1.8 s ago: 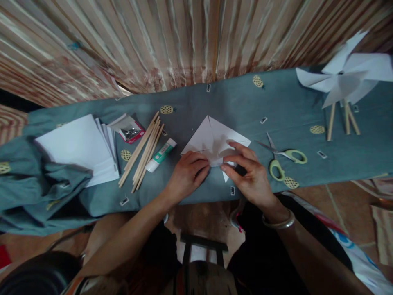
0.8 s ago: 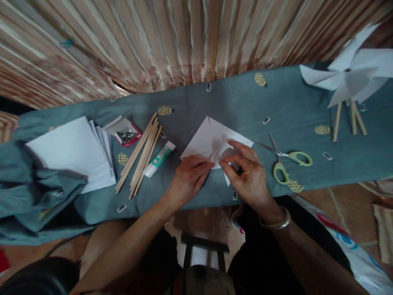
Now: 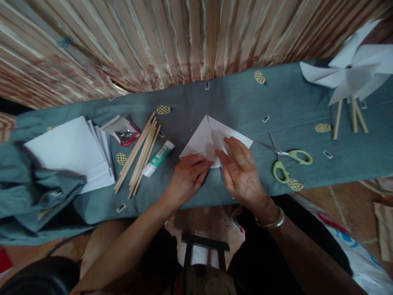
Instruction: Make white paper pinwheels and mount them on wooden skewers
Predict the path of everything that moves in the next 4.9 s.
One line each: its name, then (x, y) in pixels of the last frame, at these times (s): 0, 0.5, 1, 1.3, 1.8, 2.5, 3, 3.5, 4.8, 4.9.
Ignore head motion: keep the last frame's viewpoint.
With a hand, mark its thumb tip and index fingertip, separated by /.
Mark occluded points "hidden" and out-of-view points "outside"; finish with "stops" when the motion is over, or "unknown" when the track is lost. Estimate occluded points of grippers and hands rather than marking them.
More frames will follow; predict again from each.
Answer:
white paper pinwheel: (215, 148) (215, 148) (216, 148) (216, 151) (216, 156) (215, 156) (214, 154) stops
left hand: (210, 168)/(215, 166) (210, 170)/(214, 165) (211, 170)/(215, 166) (205, 167)/(211, 164) (217, 188)/(218, 176) (214, 184)/(214, 180) (221, 192)/(227, 179) (220, 189)/(224, 180) stops
right hand: (227, 164)/(213, 151) (222, 165)/(208, 152) (237, 149)/(232, 130) (238, 145)/(240, 130) (239, 163)/(240, 151) (242, 171)/(234, 164) (226, 165)/(221, 164) (225, 162)/(221, 161) (221, 166)/(211, 162) (221, 167)/(209, 161)

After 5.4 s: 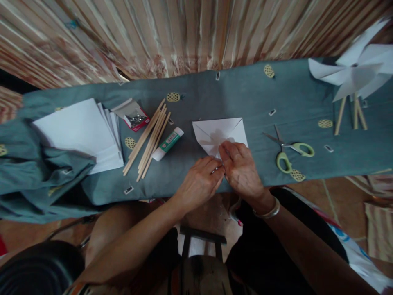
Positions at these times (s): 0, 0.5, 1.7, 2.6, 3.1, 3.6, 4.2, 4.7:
white paper pinwheel: (219, 142) (221, 144) (220, 143) (214, 145) (215, 145) (229, 157) stops
left hand: (224, 175)/(224, 173) (223, 175)/(226, 169) (209, 167)/(216, 162) (222, 179)/(226, 168) (222, 174)/(222, 172) (231, 188)/(231, 184) (225, 183)/(225, 181) (221, 183)/(232, 176)
right hand: (223, 160)/(215, 149) (241, 148)/(231, 135) (240, 126)/(238, 116) (239, 137)/(239, 128) (259, 147)/(246, 137) (252, 176)/(242, 167) (234, 181)/(232, 179) (234, 169)/(233, 167)

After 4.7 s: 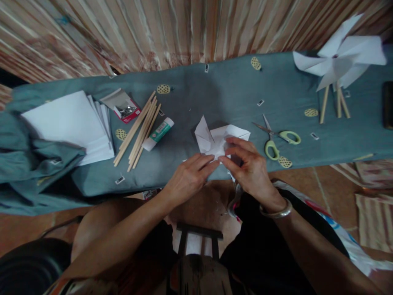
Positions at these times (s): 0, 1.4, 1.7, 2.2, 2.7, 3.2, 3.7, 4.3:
left hand: (210, 170)/(220, 163) (211, 170)/(218, 166) (211, 170)/(217, 166) (212, 170)/(215, 166) (212, 169)/(214, 166) (212, 168)/(215, 166) (197, 150)/(203, 147) (218, 175)/(217, 168)
right hand: (221, 156)/(222, 156) (224, 159)/(209, 146) (224, 160)/(209, 147) (221, 160)/(209, 150) (218, 159)/(207, 145) (239, 142)/(230, 124) (240, 142)/(239, 134) (246, 148)/(244, 141)

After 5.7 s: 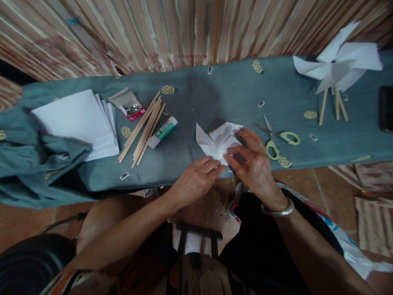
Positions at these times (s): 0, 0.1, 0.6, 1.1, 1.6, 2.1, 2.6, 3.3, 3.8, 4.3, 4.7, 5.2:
white paper pinwheel: (218, 145) (218, 146) (218, 145) (218, 145) (218, 146) (216, 145) (217, 146) (215, 145) (214, 148) (215, 146) (209, 151) (208, 143)
left hand: (219, 175)/(225, 170) (219, 176)/(225, 170) (218, 174)/(225, 170) (219, 174)/(224, 170) (219, 174)/(225, 170) (217, 175)/(223, 170) (218, 174)/(223, 171) (218, 175)/(223, 169) (200, 160)/(206, 156) (195, 157)/(195, 149) (206, 148)/(209, 152) (208, 153)/(211, 146)
right hand: (227, 155)/(224, 154) (227, 155)/(225, 154) (227, 156)/(223, 155) (226, 157)/(215, 152) (226, 158)/(213, 149) (227, 160)/(213, 149) (226, 159)/(211, 148) (223, 158)/(213, 151) (227, 159)/(214, 149) (228, 157)/(216, 150) (225, 162)/(209, 152) (219, 170)/(208, 144)

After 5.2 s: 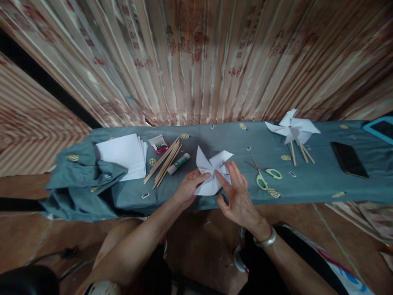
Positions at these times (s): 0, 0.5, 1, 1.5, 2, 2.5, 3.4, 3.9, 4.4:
white paper pinwheel: (214, 170) (211, 173) (211, 174) (213, 169) (221, 171) (223, 170) (207, 159) (198, 153) (181, 154)
left hand: (215, 174)/(216, 172) (214, 178)/(210, 175) (214, 177)/(210, 172) (214, 172)/(210, 165) (222, 173)/(218, 168) (224, 171)/(221, 168) (206, 160)/(203, 157) (195, 155)/(198, 149) (176, 157)/(183, 148)
right hand: (222, 194)/(214, 172) (224, 195)/(210, 174) (221, 194)/(211, 177) (230, 176)/(235, 155) (223, 174)/(227, 159) (223, 172)/(227, 162) (229, 157)/(227, 154) unknown

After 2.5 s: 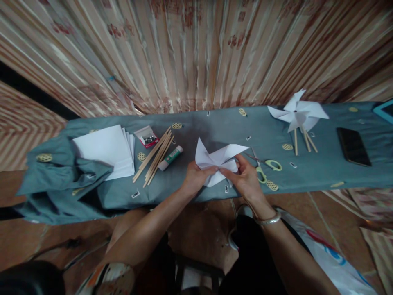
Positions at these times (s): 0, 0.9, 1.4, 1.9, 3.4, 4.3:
white paper pinwheel: (219, 166) (201, 155) (188, 152) (168, 155) (160, 161) (179, 164)
left hand: (220, 168)/(216, 164) (200, 157)/(196, 153) (184, 156)/(189, 146) (161, 160)/(170, 146) (153, 164)/(168, 153) (174, 166)/(182, 155)
right hand: (219, 169)/(224, 157) (226, 151)/(224, 148) unknown

